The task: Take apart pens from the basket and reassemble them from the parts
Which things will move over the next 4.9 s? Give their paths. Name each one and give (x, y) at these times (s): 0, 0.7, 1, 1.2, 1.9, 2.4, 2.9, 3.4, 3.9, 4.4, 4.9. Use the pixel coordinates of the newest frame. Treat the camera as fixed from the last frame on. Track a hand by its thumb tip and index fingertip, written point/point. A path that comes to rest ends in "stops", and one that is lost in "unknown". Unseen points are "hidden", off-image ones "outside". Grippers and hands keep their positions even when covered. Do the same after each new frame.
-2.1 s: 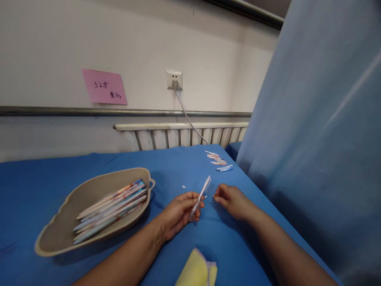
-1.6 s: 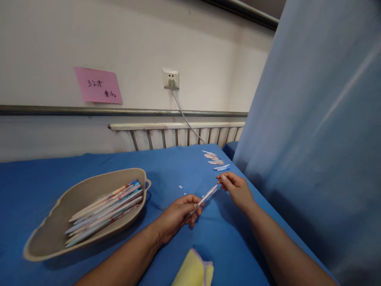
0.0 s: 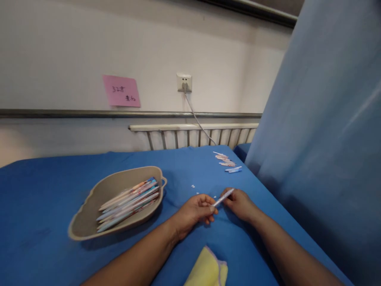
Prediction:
white and pink pen: (220, 200) (130, 193) hidden hidden hidden hidden hidden hidden hidden hidden hidden
small brown pen topper: (221, 193) (216, 208) stops
white pen refill with dark tip: (236, 168) (236, 168) (236, 168) (236, 168) (236, 168) (236, 168) (236, 168) (236, 168) (230, 167) (233, 172) (230, 175)
blue pen upper barrel: (235, 172) (235, 172) (235, 172) (235, 172) (235, 172) (235, 172) (230, 176) (231, 179) stops
left hand: (219, 210)/(216, 206) (132, 195)/(132, 197) (138, 194)/(138, 195) (165, 194)/(167, 190) (210, 210)/(215, 214) (207, 203)/(210, 207) (206, 201)/(207, 205) (199, 192)/(200, 194) (188, 183)/(187, 183) (192, 185)/(191, 186) (194, 185)/(193, 186)
right hand: (223, 199)/(221, 202) (216, 203)/(215, 206) (227, 186)/(225, 186) (237, 180)/(235, 175) (237, 175)/(232, 170) (233, 178)/(230, 171) (229, 181)/(229, 176) (230, 173)/(230, 174) (235, 172)/(231, 167) (234, 175)/(232, 171) (233, 181)/(233, 179)

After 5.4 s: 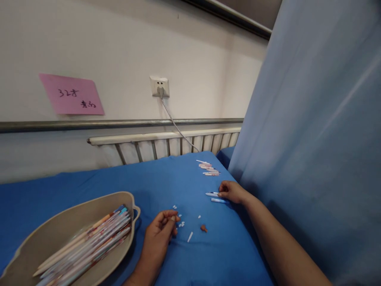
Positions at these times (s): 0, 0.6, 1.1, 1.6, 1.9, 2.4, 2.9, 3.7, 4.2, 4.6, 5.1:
pale blue pen front barrel: (213, 195) (213, 197) (219, 177) (178, 213) (176, 217) (178, 216) (167, 214) (172, 216) (169, 214) (170, 224) (176, 224)
white pen refill with dark tip: (216, 193) (217, 196) (224, 179) (188, 218) (189, 225) (187, 223) (216, 190) (199, 213) (199, 213) (205, 209) (206, 208)
left hand: (178, 216)/(177, 214) (178, 215)/(177, 214) (179, 218)/(179, 216) (181, 218)/(182, 221) (187, 221)/(185, 227) (187, 219)/(184, 228) (170, 214)/(169, 213) (174, 214)/(174, 216) (171, 213)/(171, 214) (174, 218)/(175, 222) (186, 224)/(187, 227)
right hand: (219, 195)/(220, 194) (219, 200)/(220, 198) (224, 181)/(224, 183) (183, 221)/(184, 228) (186, 229)/(186, 235) (187, 228)/(185, 236) (219, 192)/(214, 200) (202, 213)/(202, 218) (202, 213)/(202, 218) (204, 218)/(203, 219) (197, 214)/(200, 218)

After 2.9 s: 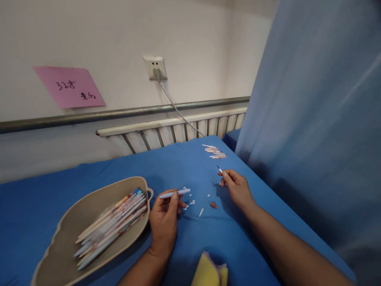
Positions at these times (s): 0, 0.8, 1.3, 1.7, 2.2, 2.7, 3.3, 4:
pale blue pen front barrel: (175, 193) (180, 195) (177, 193) (180, 201) (187, 201) (191, 204) (180, 201) (179, 200)
white pen refill with dark tip: (221, 171) (205, 192) (206, 191) (211, 189) (213, 187) (207, 198) (201, 200) (201, 200)
left hand: (178, 194)/(178, 193) (182, 193)/(183, 195) (179, 192)/(180, 194) (182, 197)/(184, 200) (194, 202)/(196, 204) (199, 207)/(200, 209) (192, 201)/(189, 202) (191, 199)/(189, 200)
right hand: (224, 172)/(220, 180) (208, 192)/(209, 196) (209, 192)/(209, 196) (211, 196)/(210, 197) (204, 193)/(207, 196) (198, 206)/(200, 208) (206, 202)/(207, 211) (206, 203)/(206, 209)

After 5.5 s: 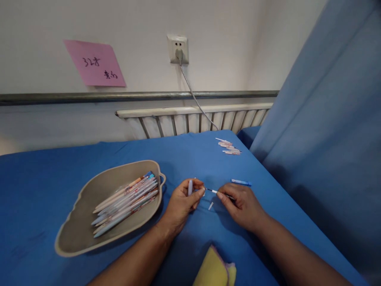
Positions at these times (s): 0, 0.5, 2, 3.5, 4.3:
pale blue pen front barrel: (190, 188) (191, 191) (196, 201) (210, 208) (189, 190)
white pen refill with dark tip: (215, 192) (213, 193) (213, 201) (226, 188) (222, 189)
left hand: (205, 190)/(201, 185) (206, 191)/(200, 184) (213, 200)/(212, 196) (213, 208)/(217, 211) (197, 188)/(195, 197)
right hand: (220, 195)/(219, 201) (218, 197)/(218, 204) (216, 202)/(214, 212) (221, 192)/(224, 199) (217, 191)/(220, 199)

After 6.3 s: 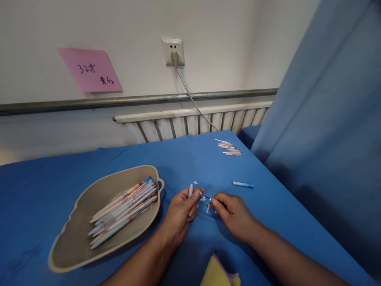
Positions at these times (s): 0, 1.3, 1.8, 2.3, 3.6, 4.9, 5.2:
pale blue pen front barrel: (190, 191) (201, 186) (208, 181) (200, 190) (194, 188) (197, 192) (197, 193)
white pen refill with dark tip: (210, 199) (226, 180) (224, 183) (221, 191) (212, 195) stops
left hand: (202, 191)/(203, 192) (206, 189)/(205, 186) (207, 183)/(207, 183) (210, 194)/(209, 195) (204, 189)/(206, 192) (213, 194)/(211, 192) (215, 196)/(212, 195)
right hand: (213, 202)/(214, 212) (224, 181)/(222, 189) (220, 184)/(219, 192) (216, 192)/(217, 200) (214, 198)/(215, 205) (214, 198)/(215, 208) (215, 198)/(216, 212)

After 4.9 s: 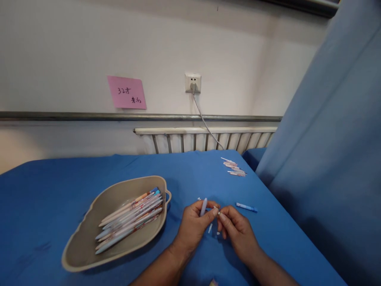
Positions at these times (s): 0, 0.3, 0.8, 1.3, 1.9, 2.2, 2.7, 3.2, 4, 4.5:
pale blue pen front barrel: (204, 207) (204, 207) (205, 209) (199, 203) (205, 213) (197, 207) (201, 201) (203, 201) (220, 218) (219, 220)
white pen refill with dark tip: (219, 213) (220, 212) (221, 213) (217, 214) (222, 207) (222, 207) (218, 211) (217, 213) (235, 231) (234, 232)
left hand: (220, 211)/(217, 208) (221, 213)/(218, 212) (222, 214)/(218, 214) (213, 202)/(212, 203) (207, 217)/(210, 214) (205, 197)/(209, 204) (198, 192)/(205, 197) (203, 194)/(207, 199) (227, 214)/(225, 216) (232, 222)/(230, 222)
right hand: (220, 215)/(219, 226) (220, 215)/(220, 230) (220, 217)/(221, 229) (218, 216)/(220, 227) (223, 207)/(221, 215) (222, 210)/(221, 215) (220, 214)/(218, 221) (218, 215)/(220, 225) (235, 203)/(224, 211) (246, 202)/(229, 206)

